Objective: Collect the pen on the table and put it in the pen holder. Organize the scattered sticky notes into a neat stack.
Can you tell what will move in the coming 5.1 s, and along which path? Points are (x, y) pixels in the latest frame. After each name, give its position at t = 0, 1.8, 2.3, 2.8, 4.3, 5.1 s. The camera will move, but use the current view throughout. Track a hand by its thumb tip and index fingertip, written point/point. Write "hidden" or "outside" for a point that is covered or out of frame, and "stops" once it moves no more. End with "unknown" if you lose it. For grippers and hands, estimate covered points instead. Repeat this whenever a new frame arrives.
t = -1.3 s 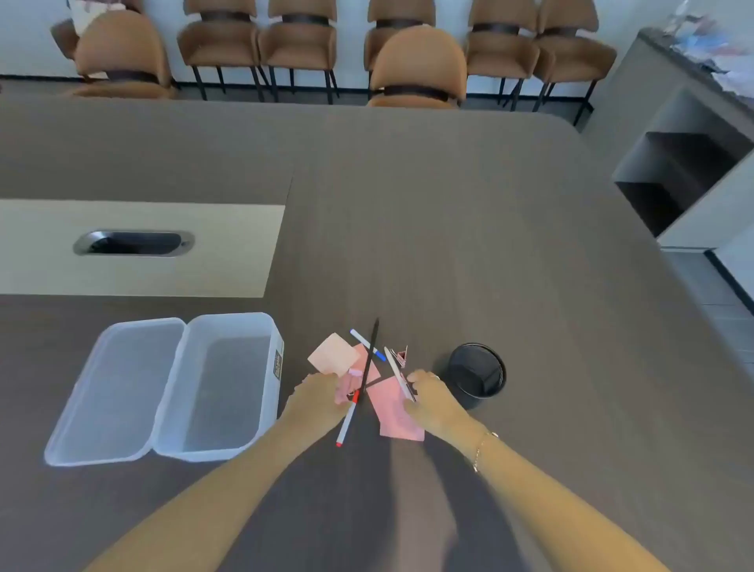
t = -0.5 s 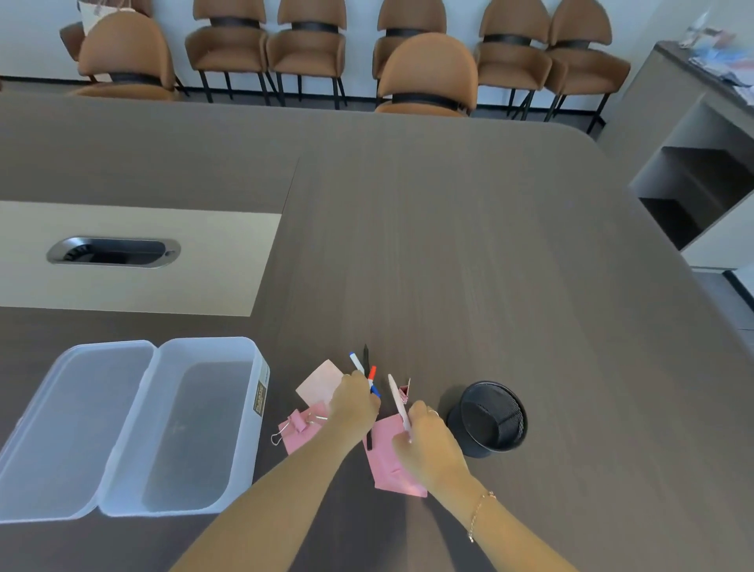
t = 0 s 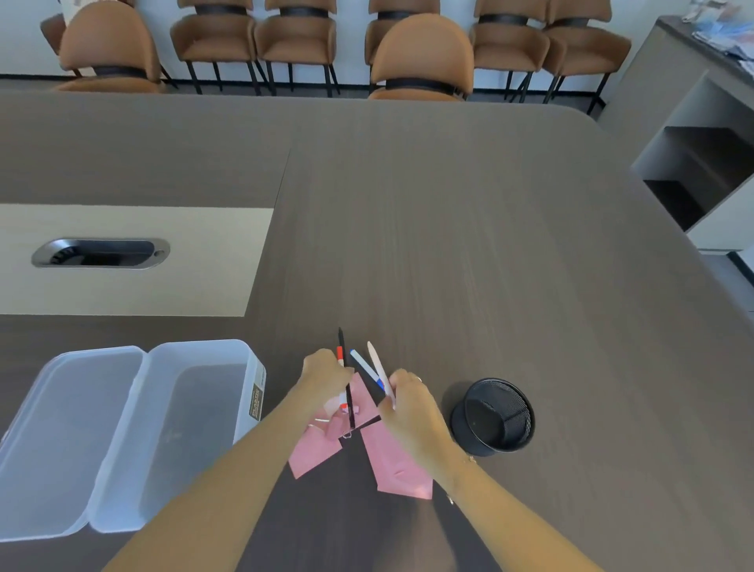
black pen: (346, 380) hidden (490, 391) stops
white pen: (382, 374) (486, 424) (494, 403) stops
pink sticky notes: (395, 460) (395, 460) (389, 453) (390, 451) (355, 410) (394, 376)
peach and pink sticky notes: (324, 434) (324, 434) (324, 434) (305, 432) (299, 390) (293, 370)
left hand: (346, 369)/(341, 380) (377, 388)/(385, 386) (312, 452)/(297, 438) (301, 453)/(282, 455) (313, 371)/(303, 374) (295, 362)/(302, 358)
right hand: (397, 398)/(393, 399) (489, 375)/(496, 388) (378, 453)/(435, 443) (383, 457)/(435, 448) (361, 424)/(380, 408) (404, 378)/(408, 375)

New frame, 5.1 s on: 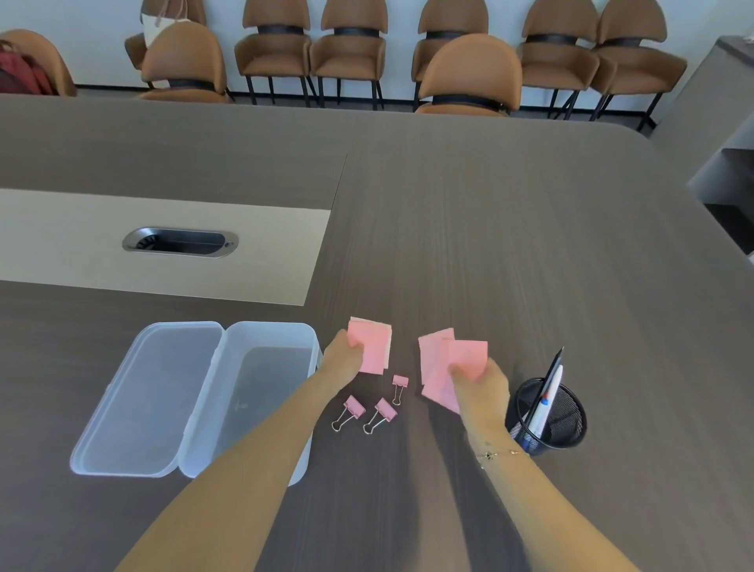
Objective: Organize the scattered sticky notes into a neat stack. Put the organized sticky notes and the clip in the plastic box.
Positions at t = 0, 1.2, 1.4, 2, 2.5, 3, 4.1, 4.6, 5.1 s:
pink sticky notes: (450, 367) (430, 420) (435, 416) (434, 411) (266, 357) (290, 369) stops
pink binder clip: (350, 410) (350, 410) (350, 410) (350, 410) (350, 410) (350, 410) hidden (351, 358) (293, 403)
pink binder clip: (383, 413) (383, 413) (383, 413) (383, 413) (383, 413) (383, 413) (388, 410) (353, 358) (245, 439)
small pink binder clip: (399, 386) (399, 386) (399, 386) (399, 386) (399, 386) (399, 386) (399, 383) (395, 354) (238, 402)
pink binder clip: (453, 385) (453, 385) (453, 385) (453, 385) (437, 373) (449, 384) hidden hidden hidden
left hand: (354, 348)/(358, 346) (417, 424)/(422, 403) (422, 419)/(424, 397) (416, 410)/(416, 403) (250, 352)/(248, 351) (274, 333)/(274, 325) (401, 406)/(379, 388) (365, 354)/(348, 356) (256, 440)/(250, 444)
right hand: (458, 369)/(461, 368) (448, 430)/(446, 417) (443, 425)/(449, 413) (452, 417)/(445, 409) (442, 382)/(424, 377) (458, 392)/(443, 380) (406, 387)/(391, 364) (394, 359)/(404, 359) (262, 397)/(267, 389)

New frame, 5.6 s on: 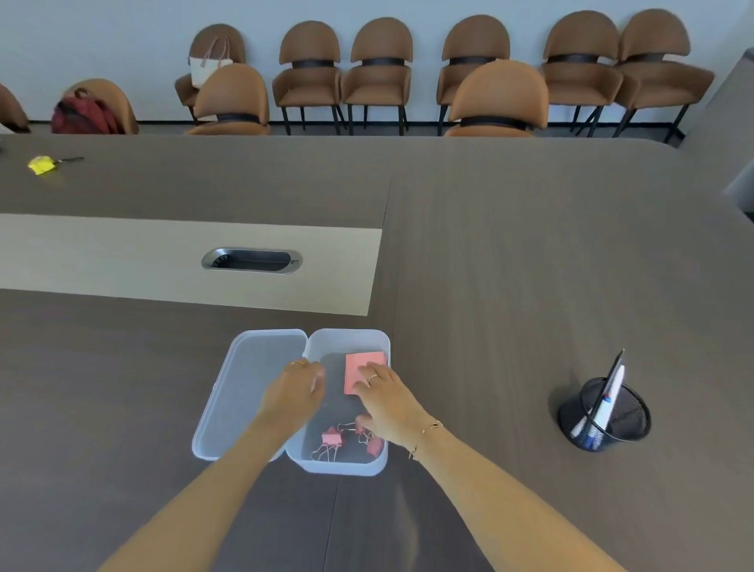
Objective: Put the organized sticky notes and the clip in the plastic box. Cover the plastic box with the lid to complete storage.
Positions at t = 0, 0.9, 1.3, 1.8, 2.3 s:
translucent plastic box lid: (247, 389) (258, 364) (350, 385) stops
left hand: (318, 376)/(322, 375) (221, 298)/(243, 345) (342, 355)/(303, 336) (356, 384)/(333, 368) (358, 384)/(335, 366)
right hand: (363, 410)/(359, 384) (393, 390)/(393, 386) (395, 356)/(383, 381) (386, 381)/(385, 383) (387, 381)/(384, 383)

